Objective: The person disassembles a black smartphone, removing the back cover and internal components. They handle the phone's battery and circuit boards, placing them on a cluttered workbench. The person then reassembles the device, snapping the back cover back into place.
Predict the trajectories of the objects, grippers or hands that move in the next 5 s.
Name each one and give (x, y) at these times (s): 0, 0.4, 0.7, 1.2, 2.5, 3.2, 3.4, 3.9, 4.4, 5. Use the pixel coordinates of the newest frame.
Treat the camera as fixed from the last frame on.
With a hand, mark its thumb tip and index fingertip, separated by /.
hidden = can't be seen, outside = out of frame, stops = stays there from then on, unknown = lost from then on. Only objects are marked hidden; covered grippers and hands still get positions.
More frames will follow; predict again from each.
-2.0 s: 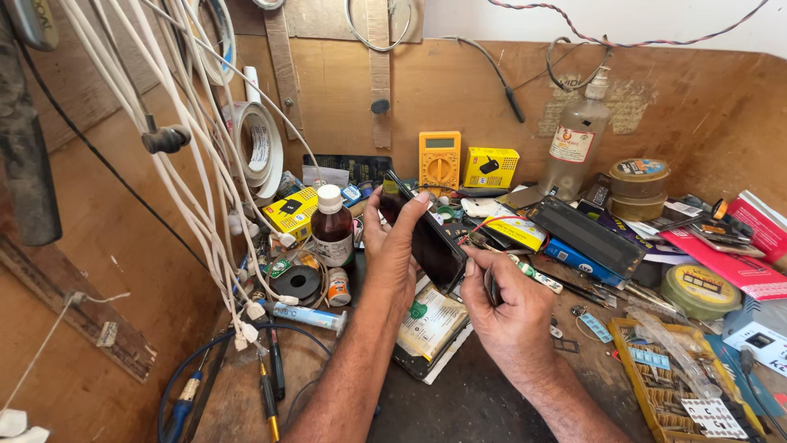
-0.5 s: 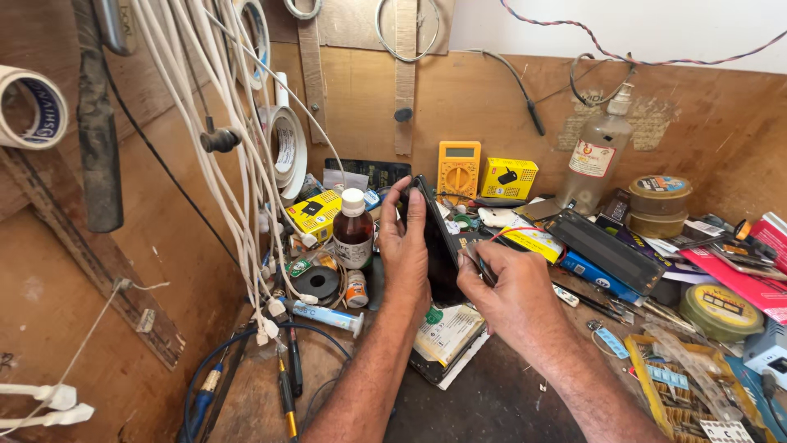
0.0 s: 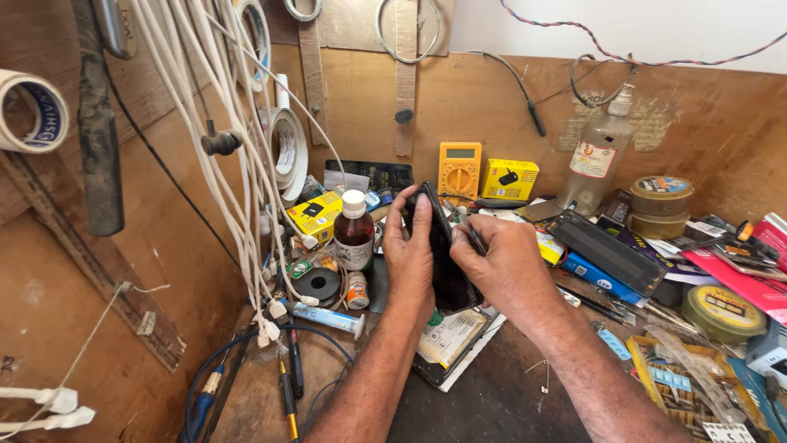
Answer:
black smartphone body: (443, 250) (436, 251) (434, 248) (436, 250) (460, 227) (469, 227) (471, 231) (474, 235) stops
black phone back cover: hidden hidden hidden hidden (466, 224) (474, 226) (476, 230) (479, 232) stops
flat metal pry tool with blue label: (473, 237) (487, 226) (502, 288) (494, 294) hidden hidden hidden hidden hidden hidden
left hand: (421, 199)/(420, 187) (427, 201)/(408, 188) (418, 200)/(403, 189) (419, 200)/(402, 190) (483, 243)/(459, 204) (488, 258)/(444, 194) (489, 261)/(446, 196) (490, 265)/(449, 199) (489, 268)/(451, 199) (489, 275)/(462, 197)
right hand: (455, 240)/(464, 247) (478, 233)/(467, 239) (475, 279)/(467, 264) (471, 288)/(483, 227) (515, 267)/(508, 252) (502, 262)/(496, 245) (503, 265)/(497, 244) (510, 266)/(500, 250) (504, 276)/(498, 247) (504, 279)/(502, 252)

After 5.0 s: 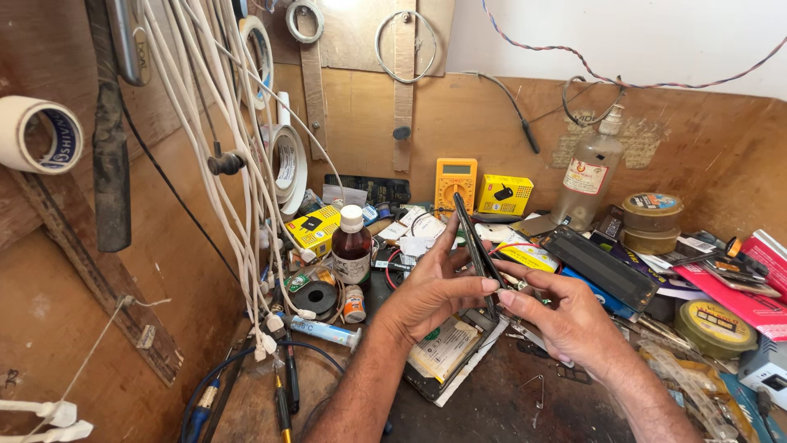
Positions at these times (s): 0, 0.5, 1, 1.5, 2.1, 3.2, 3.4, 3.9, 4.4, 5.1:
black smartphone body: (475, 251) (477, 253) (474, 263) (474, 265) (463, 250) (508, 277) (507, 279) (507, 276) (513, 280) (511, 283)
black phone back cover: (481, 250) (483, 252) (480, 260) (482, 263) (468, 247) (517, 274) (518, 275) (517, 273) (522, 276) (521, 280)
flat metal pry tool with blue label: hidden hidden hidden hidden (568, 338) (565, 346) (571, 343) (600, 314) (520, 232) (510, 234)
left hand: (486, 289)/(460, 212) (488, 283)/(464, 219) (488, 278)/(449, 218) (491, 284)/(461, 219) (465, 246)/(454, 211) (524, 272)/(498, 236) (523, 279)/(464, 228) (523, 284)/(465, 224) (525, 290)/(468, 231) (529, 292)/(469, 232)
right hand: (501, 293)/(499, 267) (499, 296)/(498, 265) (498, 295)/(497, 276) (506, 295)/(501, 278) (536, 295)/(514, 296) (540, 328)/(551, 304) (542, 327)/(548, 305) (601, 262)/(557, 288) (520, 234)/(517, 227) (511, 232)/(517, 222)

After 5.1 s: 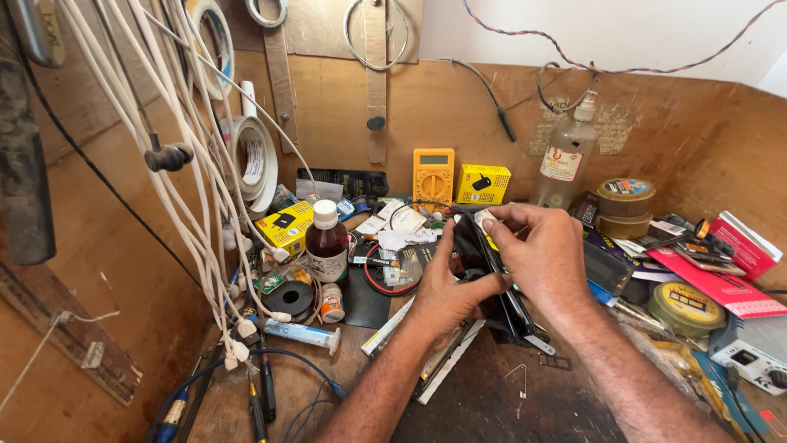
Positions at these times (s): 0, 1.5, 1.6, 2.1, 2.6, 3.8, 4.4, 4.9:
black smartphone body: (489, 273) (510, 287) (510, 287) (508, 285) (505, 283) (501, 284) (485, 268) (482, 276)
black phone back cover: (499, 269) (522, 283) (522, 284) (520, 282) (516, 280) (512, 282) (495, 265) (489, 273)
flat metal pry tool with blue label: (487, 224) (527, 252) (530, 252) (527, 255) (500, 234) hidden (563, 315) hidden
left hand: (507, 282)/(447, 223) (524, 296)/(480, 226) (523, 295)/(480, 228) (519, 293)/(475, 233) (516, 292)/(483, 226) (515, 286)/(473, 225) (502, 269)/(451, 214) (499, 276)/(442, 222)
right hand: (488, 221)/(494, 211) (510, 228)/(506, 225) (509, 227)/(505, 226) (510, 229)/(506, 226) (504, 235)/(501, 235) (495, 232)/(494, 222) (540, 267)/(525, 283) (528, 295)/(493, 313)

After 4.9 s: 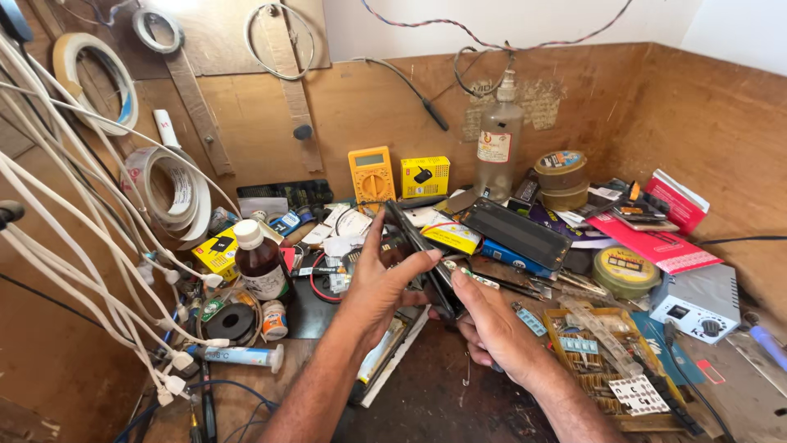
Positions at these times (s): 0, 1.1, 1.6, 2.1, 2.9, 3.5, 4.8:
black smartphone body: (422, 260) (453, 259) (456, 268) (453, 264) (473, 249) (462, 255) (459, 263)
black phone back cover: (429, 256) (443, 268) (436, 273) (451, 262) (476, 242) (470, 242) (467, 255)
flat metal pry tool with blue label: hidden (511, 353) (507, 356) (500, 331) (515, 321) (513, 323) (547, 289)
left hand: (432, 258)/(384, 211) (463, 245)/(427, 215) (448, 249)/(423, 222) (468, 242)/(444, 227) (424, 221)/(441, 211) (441, 239)/(443, 216) (466, 254)/(434, 218)
right hand: (463, 274)/(440, 295) (488, 260)/(466, 289) (485, 261)/(458, 289) (491, 259)/(465, 282) (523, 249)/(477, 266) (515, 252)/(468, 276) (515, 277)/(504, 275)

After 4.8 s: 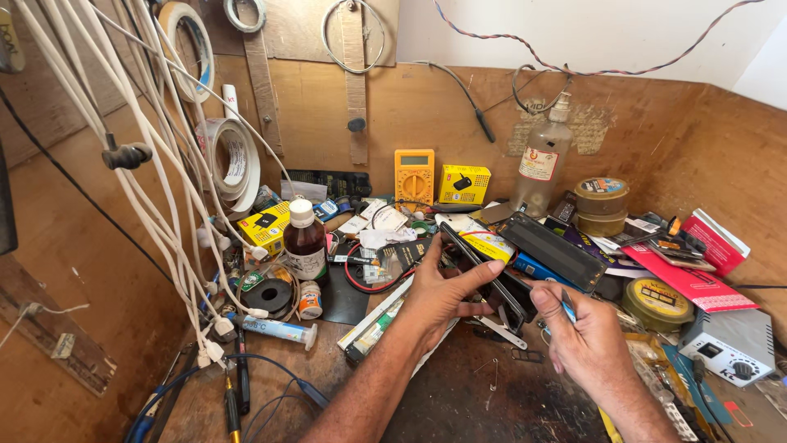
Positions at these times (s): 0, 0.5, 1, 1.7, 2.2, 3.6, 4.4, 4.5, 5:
black smartphone body: (482, 276) (495, 284) (498, 284) (498, 286) (492, 286) (493, 280) (487, 273) (488, 272) (472, 276)
black phone back cover: (491, 269) (504, 278) (507, 279) (504, 280) (500, 278) (503, 272) (507, 263) (509, 261) (520, 260)
flat metal pry tool with blue label: (567, 310) (582, 293) (494, 237) hidden hidden (476, 210) (544, 261) (547, 262) (571, 265)
left hand: (494, 267)/(460, 230) (516, 285)/(450, 231) (518, 283)/(450, 233) (521, 281)/(452, 230) (516, 282)/(454, 236) (509, 275)/(450, 233) (506, 277)/(447, 213) (505, 278)/(447, 214) (464, 257)/(466, 227)
right hand: (537, 295)/(524, 293) (591, 251)/(545, 284) (500, 243)/(501, 228) (488, 246)/(490, 234) (483, 249)/(487, 236) (487, 218)/(487, 209) (524, 262)/(524, 265) (526, 263)/(525, 257) (551, 255)/(558, 244)

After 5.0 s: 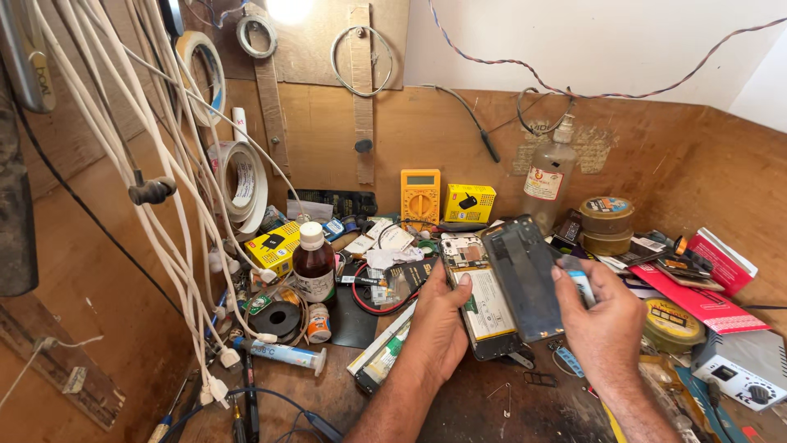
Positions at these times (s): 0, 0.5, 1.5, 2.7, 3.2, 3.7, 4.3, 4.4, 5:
black smartphone body: (480, 294) (477, 297) (466, 285) (420, 262) (438, 270) (450, 278) (454, 281) (454, 283) (467, 290)
black phone back cover: (528, 278) (540, 290) (542, 292) (567, 268) (571, 273) (577, 280) stops
flat metal pry tool with blue label: (579, 283) (594, 289) (598, 290) (614, 260) hidden hidden (539, 354) (541, 345) (565, 314)
left hand: (471, 275)/(473, 245) (467, 278)/(466, 248) (449, 266)/(452, 244) (396, 248)/(400, 235) (416, 252)/(421, 239) (435, 258)/(439, 243) (439, 261)/(442, 245) (442, 262)/(447, 249) (457, 268)/(463, 258)
right hand: (558, 273)/(565, 262) (575, 282)/(580, 277) (582, 282)/(586, 280) (595, 256)/(611, 246) (597, 264)/(604, 263) (607, 252)/(608, 249) (500, 366)/(529, 352) (509, 355)/(539, 350) (537, 312)/(548, 332)

